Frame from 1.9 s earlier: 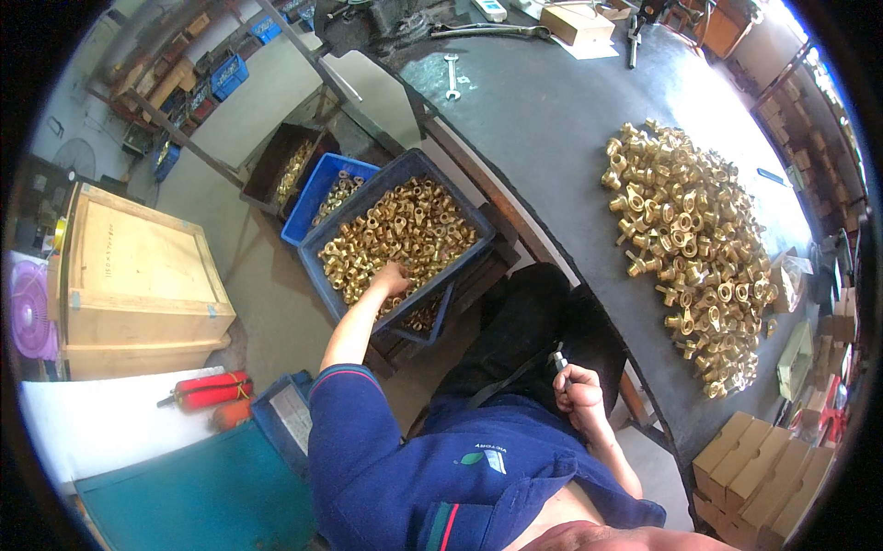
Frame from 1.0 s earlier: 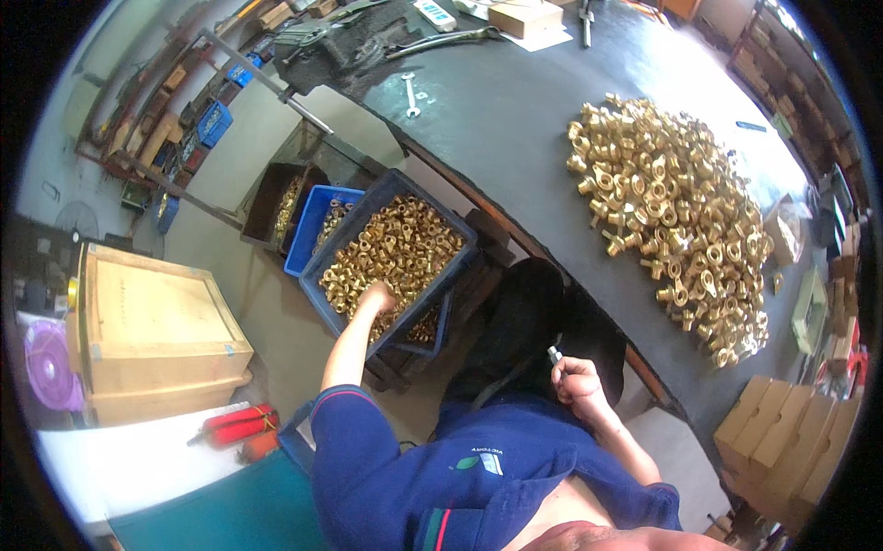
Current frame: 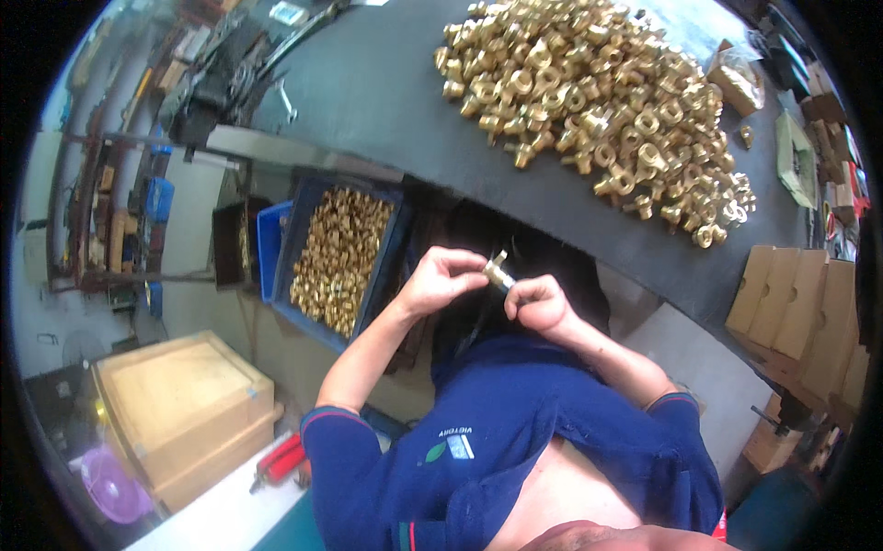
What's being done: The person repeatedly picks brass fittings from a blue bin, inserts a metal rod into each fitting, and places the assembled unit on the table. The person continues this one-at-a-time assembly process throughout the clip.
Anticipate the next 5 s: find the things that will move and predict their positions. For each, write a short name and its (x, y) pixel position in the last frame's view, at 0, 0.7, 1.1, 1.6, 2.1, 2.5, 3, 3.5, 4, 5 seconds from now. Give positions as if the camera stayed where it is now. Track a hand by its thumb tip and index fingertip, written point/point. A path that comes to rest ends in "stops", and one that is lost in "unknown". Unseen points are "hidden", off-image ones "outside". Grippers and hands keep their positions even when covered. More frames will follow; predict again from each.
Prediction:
metal rod with dark handle: (510, 285) (568, 281) (576, 283) (531, 278) (526, 279) (521, 279) (524, 288) (490, 292) (515, 280) (569, 282)
brass fitting: hidden hidden hidden hidden hidden hidden hidden (468, 274) (497, 260) hidden
left hand: (482, 279)/(490, 268) (625, 27)/(616, 24) (580, 38)/(587, 25) (342, 250)/(337, 238) (341, 225)/(336, 221) (349, 243)/(344, 240) (348, 244)/(347, 242) (460, 283)/(468, 277) (485, 259)/(495, 251) (462, 65)/(455, 45)
right hand: (519, 317)/(512, 318) (572, 314)/(564, 308) (584, 306)/(582, 306) (545, 306)/(540, 300) (536, 307)/(532, 302) (533, 307)/(526, 302) (535, 317)/(524, 313) (501, 333)/(497, 325) (531, 317)/(525, 314) (579, 317)/(576, 311)

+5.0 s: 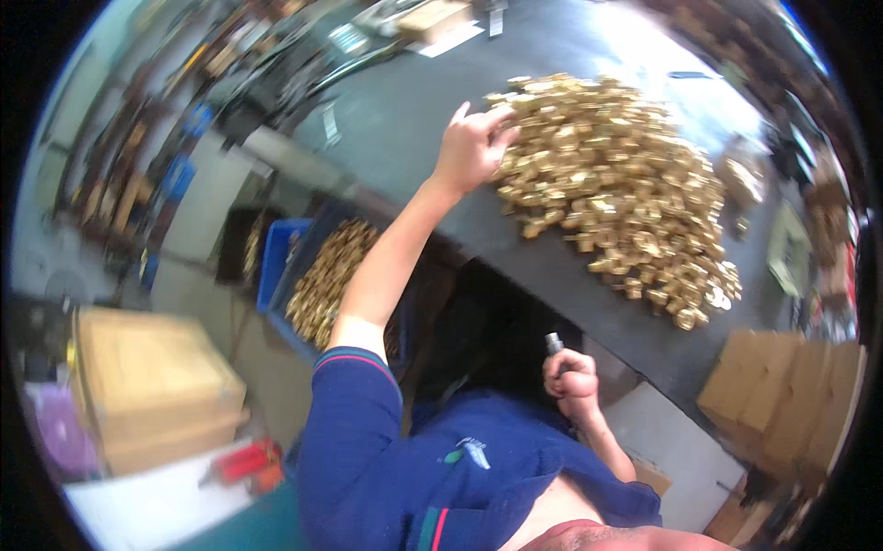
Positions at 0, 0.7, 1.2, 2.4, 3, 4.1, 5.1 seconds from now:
metal rod with dark handle: (556, 349) (512, 339) (515, 339) (500, 337) (564, 329) (532, 342) (514, 333)
brass fitting: hidden hidden hidden (488, 320) (540, 247) hidden hidden
left hand: (498, 135)/(497, 116) (362, 269)/(356, 275) (374, 279)/(368, 278) (481, 322)/(484, 321) (538, 254)/(542, 252) (354, 285)/(353, 274) (347, 253)/(347, 252)
right hand: (561, 382)/(559, 376) (522, 367)/(516, 360) (523, 366)/(517, 360) (503, 373)/(498, 369) (588, 352)/(572, 358) (539, 366)/(541, 364) (520, 361)/(518, 353)

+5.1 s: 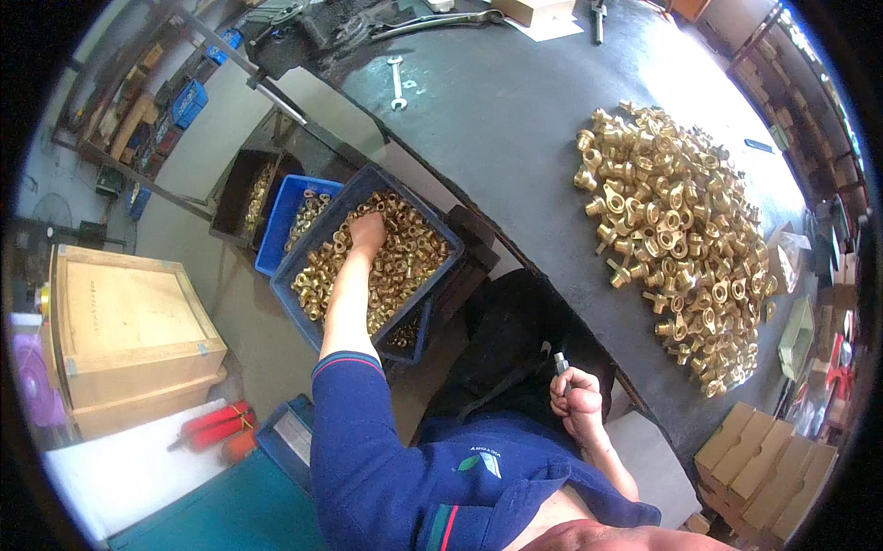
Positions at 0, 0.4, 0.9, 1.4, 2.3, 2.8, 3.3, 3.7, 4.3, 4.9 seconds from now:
metal rod with dark handle: (563, 369) (547, 368) (545, 377) (561, 385) (610, 400) (595, 395) (570, 376) (567, 377) (562, 376) (566, 384)
brass fitting: hidden (409, 246) (533, 358) (556, 371) hidden hidden hidden hidden hidden hidden
left hand: (376, 225)/(376, 224) (403, 241)/(411, 245) (525, 357)/(528, 355) (550, 369)/(554, 370) (752, 236)/(752, 231) (632, 211)/(635, 191) (371, 273)/(371, 262) (371, 244)/(372, 239) (370, 245)/(374, 236) (530, 327)/(537, 322)
right hand: (562, 397)/(563, 391) (548, 402)/(542, 397) (536, 416)/(538, 409) (555, 417)/(552, 417) (598, 429)/(599, 423) (591, 423)/(590, 417) (571, 405)/(567, 399) (567, 405)/(563, 401) (565, 407)/(561, 401) (564, 420)/(558, 417)

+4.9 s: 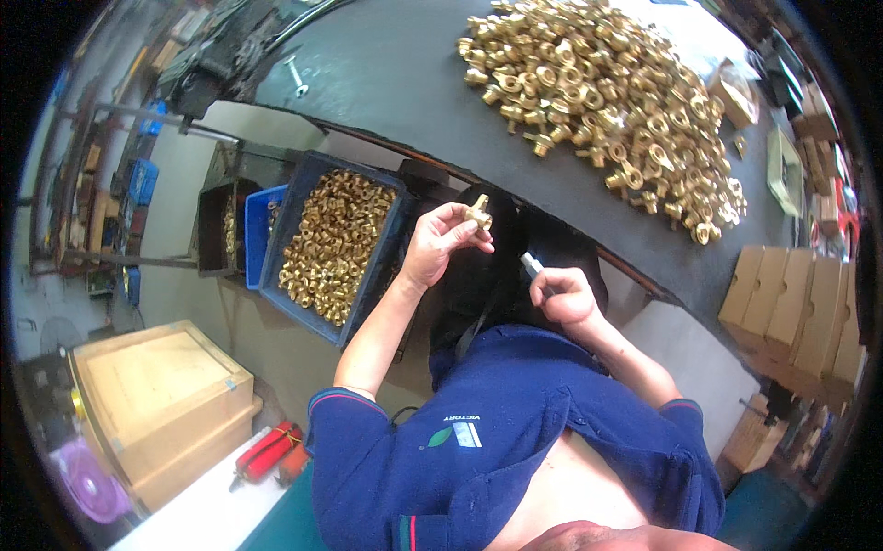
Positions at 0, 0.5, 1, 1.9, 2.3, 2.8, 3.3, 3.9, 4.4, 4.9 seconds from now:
metal rod with dark handle: (534, 269) (545, 276) (581, 263) (592, 273) (547, 273) (537, 263) (536, 267) (531, 277) (503, 275) (537, 267)
brass fitting: (477, 215) (532, 259) (565, 146) hidden hidden hidden hidden hidden hidden hidden
brass fitting: hidden hidden hidden hidden hidden hidden hidden hidden (483, 255) (515, 231)
left hand: (473, 223)/(479, 218) (528, 269)/(531, 260) (566, 160)/(565, 156) (520, 41)/(518, 20) (344, 249)/(343, 237) (343, 201)/(340, 197) (354, 231)/(347, 226) (354, 221)/(350, 222) (475, 259)/(482, 259) (505, 230)/(514, 228)
right hand: (548, 308)/(538, 305) (546, 318)/(544, 310) (586, 302)/(587, 297) (599, 307)/(595, 301) (562, 304)/(556, 298) (549, 293)/(544, 286) (545, 295)/(540, 289) (542, 310)/(532, 305) (511, 319)/(510, 311) (549, 299)/(553, 298)

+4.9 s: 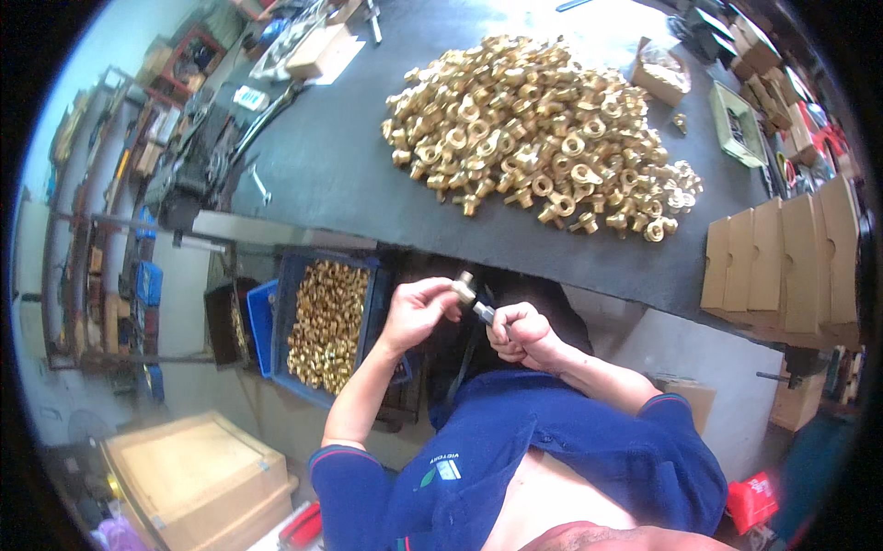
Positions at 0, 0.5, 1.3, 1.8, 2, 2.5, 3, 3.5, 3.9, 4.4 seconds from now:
metal rod with dark handle: (488, 317) (543, 310) (518, 319) (488, 319) (491, 320) (494, 321) (494, 321) (453, 327) (483, 317) (542, 306)
brass fitting: hidden hidden hidden hidden hidden hidden hidden (433, 312) (472, 305) hidden
left hand: (453, 291)/(461, 287) (558, 73)/(559, 73) (305, 288)/(308, 290) (338, 323)/(341, 322) (341, 324)/(340, 322) (334, 322)/(333, 325) (324, 315)/(322, 315) (425, 314)/(434, 315) (467, 312)/(473, 308) (568, 120)/(559, 121)
right hand: (507, 342)/(509, 341) (556, 342)/(551, 336) (535, 342)/(532, 338) (503, 339)/(500, 337) (506, 340)/(502, 337) (509, 342)/(503, 338) (510, 346)/(502, 341) (472, 365)/(472, 358) (494, 348)/(492, 349) (552, 337)/(548, 333)

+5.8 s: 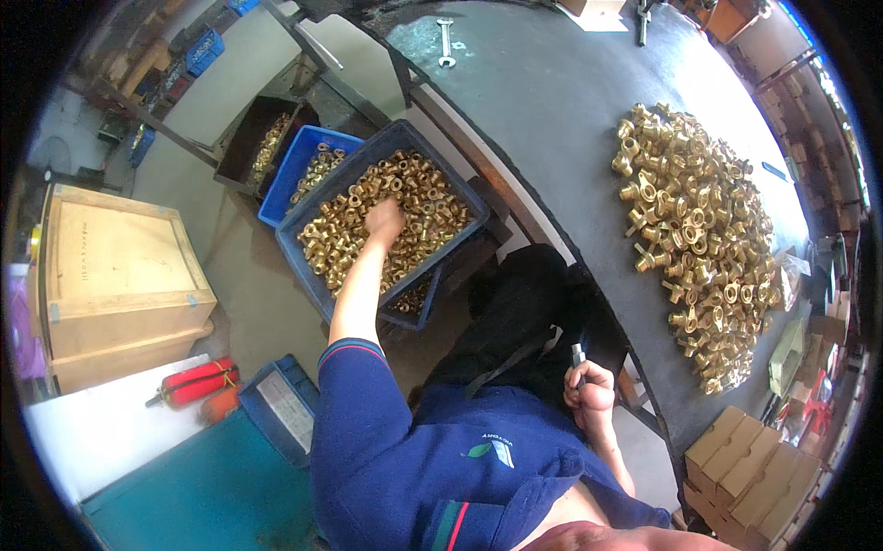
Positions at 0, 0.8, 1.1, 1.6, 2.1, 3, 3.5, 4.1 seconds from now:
metal rod with dark handle: (578, 361) (567, 358) (556, 347) (584, 363) (641, 376) (604, 379) (578, 362) (579, 361)
brass fitting: hidden (416, 212) (521, 291) (578, 343) (675, 322) hidden hidden hidden
left hand: (398, 210)/(393, 206) (412, 210)/(417, 207) (512, 293)/(524, 290) (570, 341)/(578, 338) (668, 322)/(672, 324) (571, 176)/(573, 163) (399, 237)/(401, 226) (418, 214)/(421, 209)
right hand: (577, 392)/(576, 384) (564, 393)/(558, 385) (550, 392)/(547, 382) (578, 391)/(575, 392) (619, 404)/(620, 401) (592, 407)/(590, 402) (573, 396)/(569, 389) (569, 391)/(564, 386)

